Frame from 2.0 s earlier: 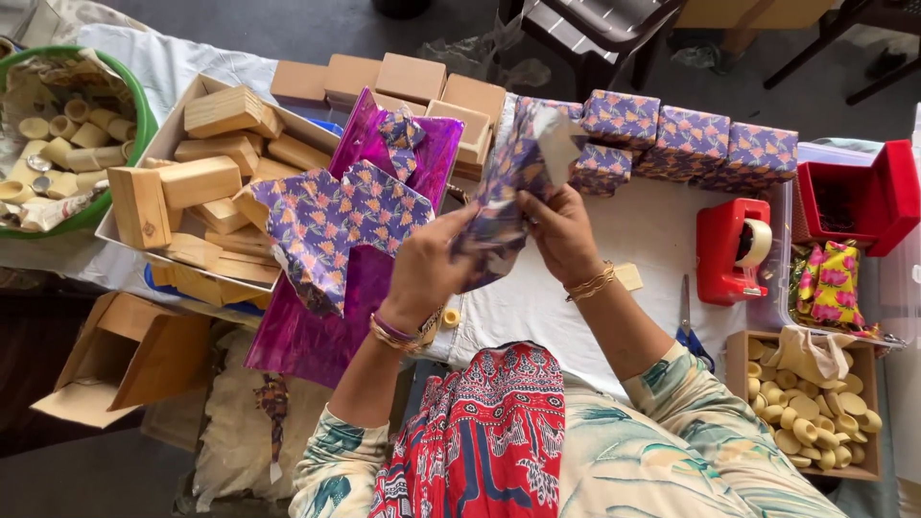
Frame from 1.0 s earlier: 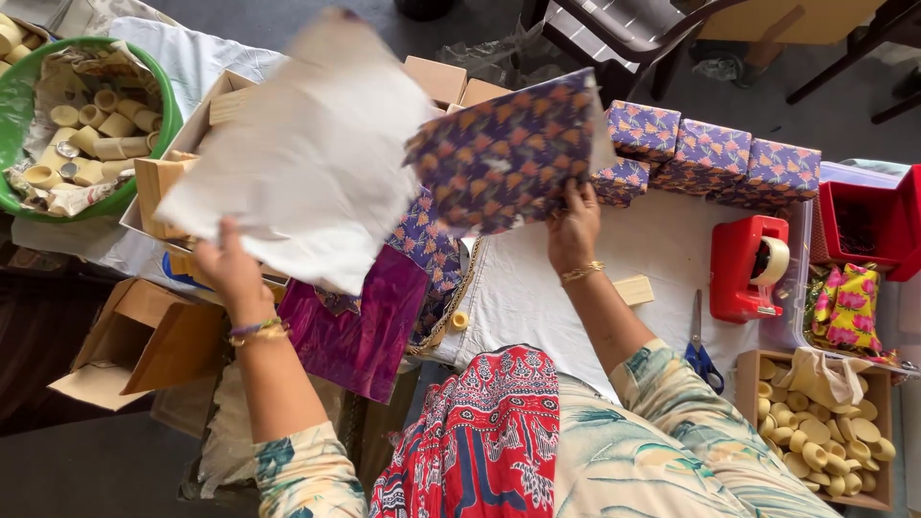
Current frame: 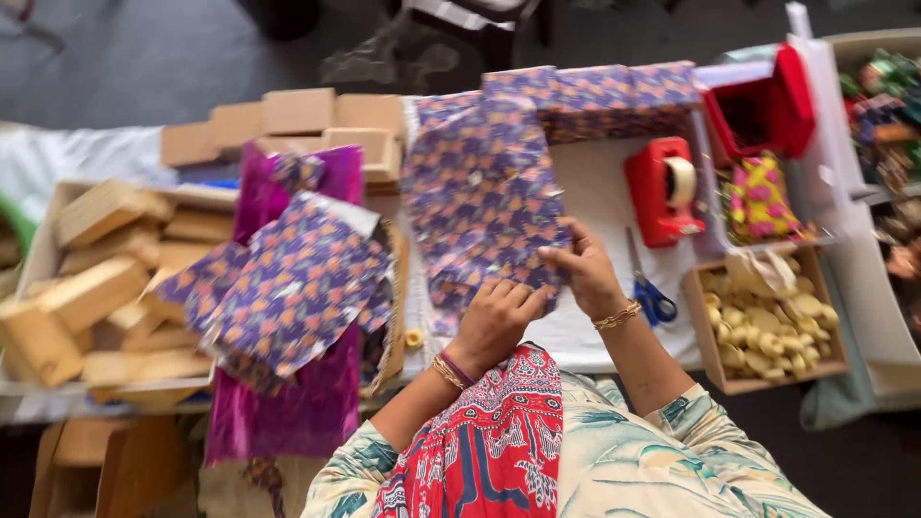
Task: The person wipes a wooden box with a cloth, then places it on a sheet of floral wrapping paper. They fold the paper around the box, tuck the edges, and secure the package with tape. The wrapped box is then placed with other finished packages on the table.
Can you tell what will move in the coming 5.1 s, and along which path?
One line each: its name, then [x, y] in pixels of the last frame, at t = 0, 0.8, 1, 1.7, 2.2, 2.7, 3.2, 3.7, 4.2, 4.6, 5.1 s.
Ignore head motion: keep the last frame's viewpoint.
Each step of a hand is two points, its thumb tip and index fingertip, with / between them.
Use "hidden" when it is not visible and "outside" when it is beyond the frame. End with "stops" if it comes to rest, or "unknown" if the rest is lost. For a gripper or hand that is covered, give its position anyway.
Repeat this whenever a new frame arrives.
large floral wrapping paper sheet: [482, 209] [491, 220] [494, 224] [532, 211] stops
wooden box base with two holes: [565, 237] [565, 237] [583, 240] [545, 241] [546, 245] [531, 240] [540, 237] stops
wooden box lid: [564, 231] [564, 231] [582, 234] [547, 234] [547, 239] [510, 255] [503, 253] stops
small round wooden cup: hidden hidden hidden hidden hidden hidden hidden hidden hidden [566, 237] [526, 227]
small round wooden cup: hidden hidden hidden hidden hidden hidden hidden hidden hidden [560, 229] [542, 222]
left hand: [535, 310]/[540, 296] [456, 256]/[448, 255] [456, 254]/[440, 242] [501, 250]/[485, 208] [533, 258]/[546, 234] [502, 279]/[517, 281] [483, 290]/[486, 274] [491, 286]/[493, 270] [498, 282]/[491, 266] [548, 292]/[552, 280] [521, 239]/[521, 240]
right hand: [544, 252]/[548, 226] [602, 258]/[595, 221] [578, 262]/[576, 216] [547, 262]/[555, 226] [550, 264]/[560, 213] [548, 262]/[551, 230] [652, 244]/[668, 227] [698, 280]/[722, 286] [760, 272]/[758, 289] [552, 223]/[547, 232] [542, 211]/[535, 214]

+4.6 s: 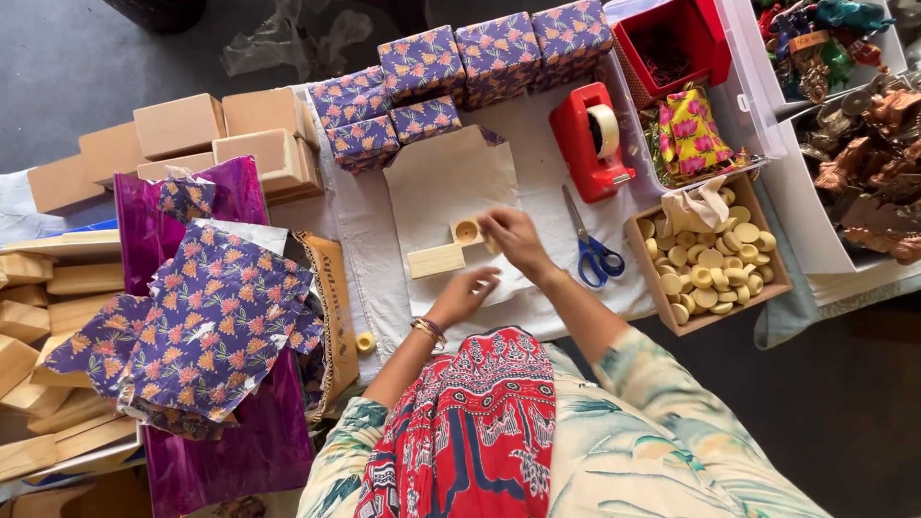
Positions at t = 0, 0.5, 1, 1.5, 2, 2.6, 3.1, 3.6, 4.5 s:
wooden box lid: [436, 260] [436, 260] [436, 260] [436, 260] [436, 260] [436, 260] [436, 260] [436, 260] [423, 229]
small round wooden cup: [491, 242] [460, 226] [462, 231] [460, 230] [470, 235] [470, 235] [470, 235] [470, 235] [463, 221]
left hand: [497, 286]/[500, 271] [462, 234]/[464, 233] [462, 233]/[449, 231] [459, 233]/[458, 225] [388, 342]/[388, 311] [400, 360]/[394, 337] [392, 320]/[401, 291] [438, 269]/[429, 235] [412, 237]/[384, 201]
right hand: [481, 221]/[480, 230] [475, 203]/[470, 207] [491, 226]/[491, 212] [485, 224]/[487, 221] [503, 285]/[506, 280] [501, 305]/[503, 300] [476, 315]/[470, 304] [637, 236]/[641, 238] [487, 242]/[483, 208]

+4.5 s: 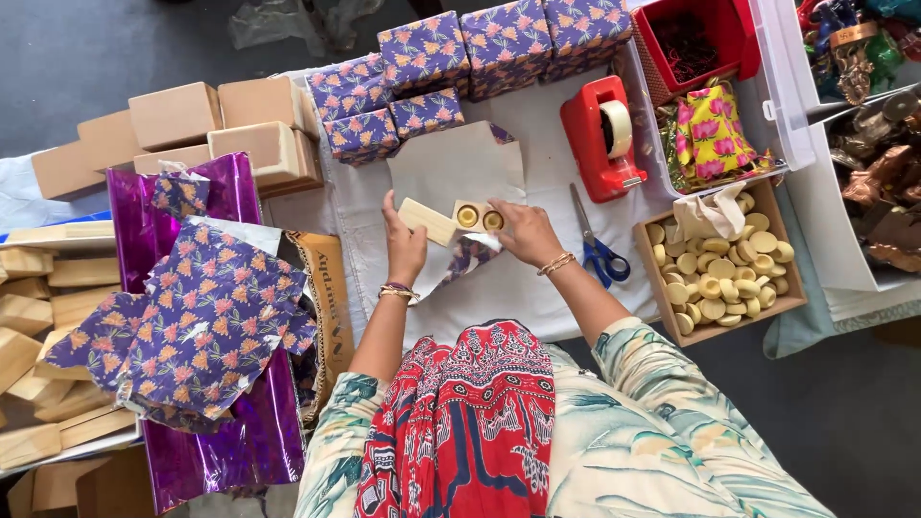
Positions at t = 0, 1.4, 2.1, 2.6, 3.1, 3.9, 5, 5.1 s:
wooden box base with two holes: [479, 217] [476, 244] hidden hidden hidden hidden hidden hidden
wooden box lid: [427, 222] [474, 235] hidden hidden hidden hidden hidden hidden
left hand: [418, 228]/[390, 191] [481, 260]/[468, 216] [443, 236]/[437, 230] [462, 258]/[462, 231] [457, 257]/[462, 239] [460, 260]/[461, 241] [449, 234]/[450, 215] [449, 232]/[450, 211]
right hand: [493, 236]/[490, 200] [528, 275]/[516, 260] [496, 238]/[493, 226] [479, 251]/[467, 229] [558, 213]/[557, 190] [486, 261]/[473, 231] [476, 229]/[463, 211] [474, 225]/[462, 208]

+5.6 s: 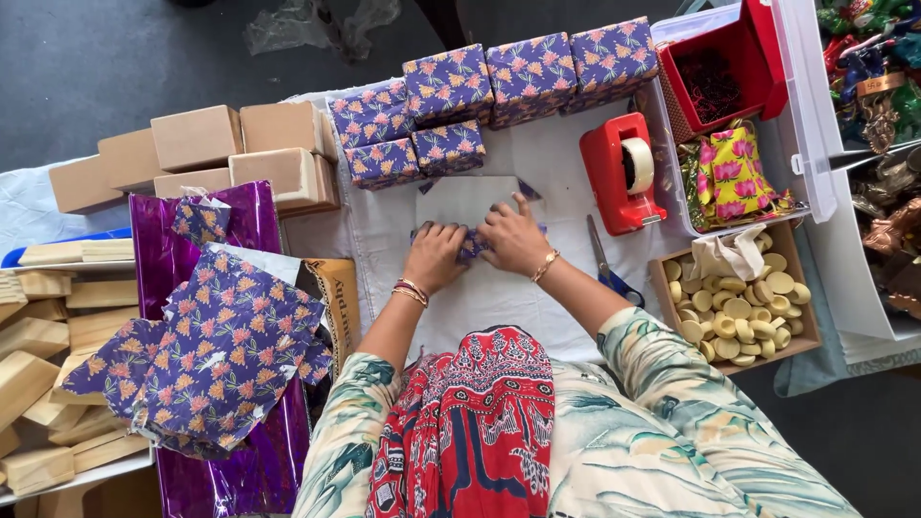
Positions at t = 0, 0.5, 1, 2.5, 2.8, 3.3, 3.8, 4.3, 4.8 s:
large floral wrapping paper sheet: [475, 223] [484, 238] [477, 232] [484, 223] [490, 252] [477, 234] [474, 223] stops
left hand: [466, 260]/[463, 231] [464, 249]/[467, 241] [473, 259]/[461, 227] [469, 237]/[469, 216] [477, 259]/[476, 227] [469, 255]/[458, 226] [463, 232]/[461, 230] [452, 240]/[456, 223] [465, 238]/[467, 217]
right hand: [486, 253]/[486, 235] [498, 267]/[487, 243] [486, 260]/[486, 237] [499, 234]/[484, 210] [508, 256]/[501, 246] [493, 239]/[475, 225] [484, 219]/[484, 219] [488, 225]/[475, 216] [491, 221]/[474, 208]

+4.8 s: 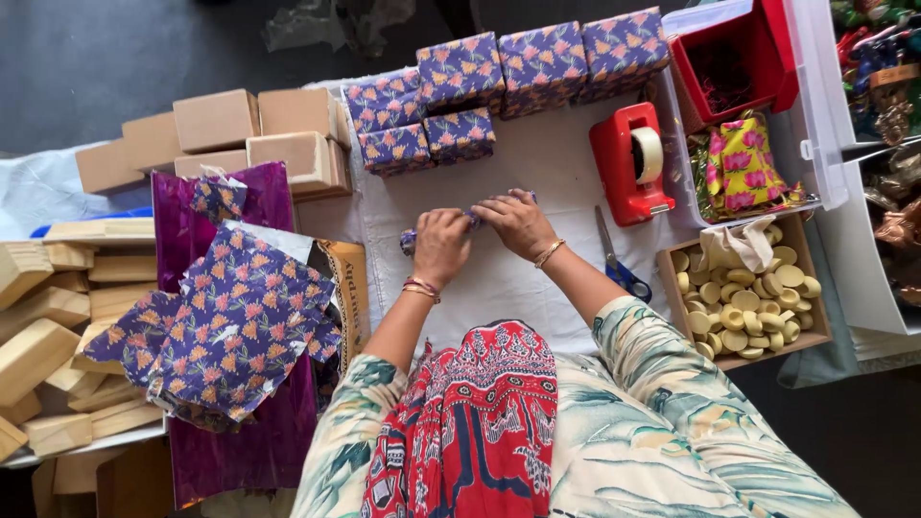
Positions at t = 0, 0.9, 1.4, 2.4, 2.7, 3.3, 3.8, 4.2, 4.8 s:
large floral wrapping paper sheet: [469, 220] [510, 266] [503, 270] [507, 268] [489, 265] [493, 255] [498, 267] stops
left hand: [464, 237]/[467, 215] [489, 290]/[478, 239] [511, 315]/[485, 276] [504, 300]/[471, 227] [494, 267]/[493, 252] [487, 262]/[486, 232] [480, 260]/[466, 215] [496, 257]/[500, 237] [498, 261]/[479, 253]
right hand: [491, 220]/[474, 207] [503, 281]/[500, 244] [501, 278]/[497, 249] [497, 291]/[500, 257] [492, 291]/[497, 266] [505, 263]/[495, 251] [513, 251]/[498, 232] [506, 254]/[493, 245] [504, 256]/[495, 245]

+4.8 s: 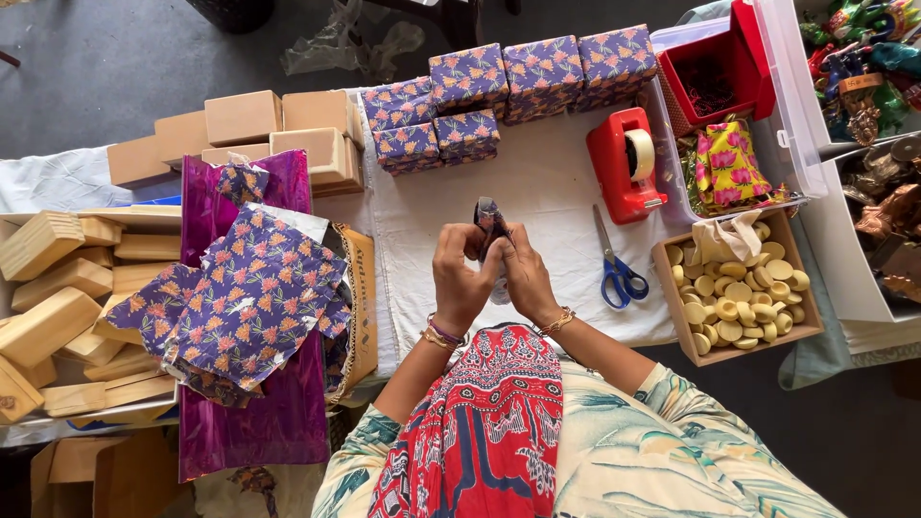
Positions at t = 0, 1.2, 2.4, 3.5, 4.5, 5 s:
large floral wrapping paper sheet: [492, 245] [485, 260] [481, 251] [513, 234] [513, 242] [488, 213]
left hand: [497, 239]/[480, 231] [488, 245]/[496, 220] [458, 215]/[474, 189] [495, 226]/[509, 189] [496, 227]/[496, 224] [483, 215]/[476, 187]
right hand: [504, 237]/[495, 230] [500, 244]/[486, 233] [495, 264]/[484, 232] [520, 259]/[525, 226] [516, 259]/[528, 205] [492, 232]/[495, 202]

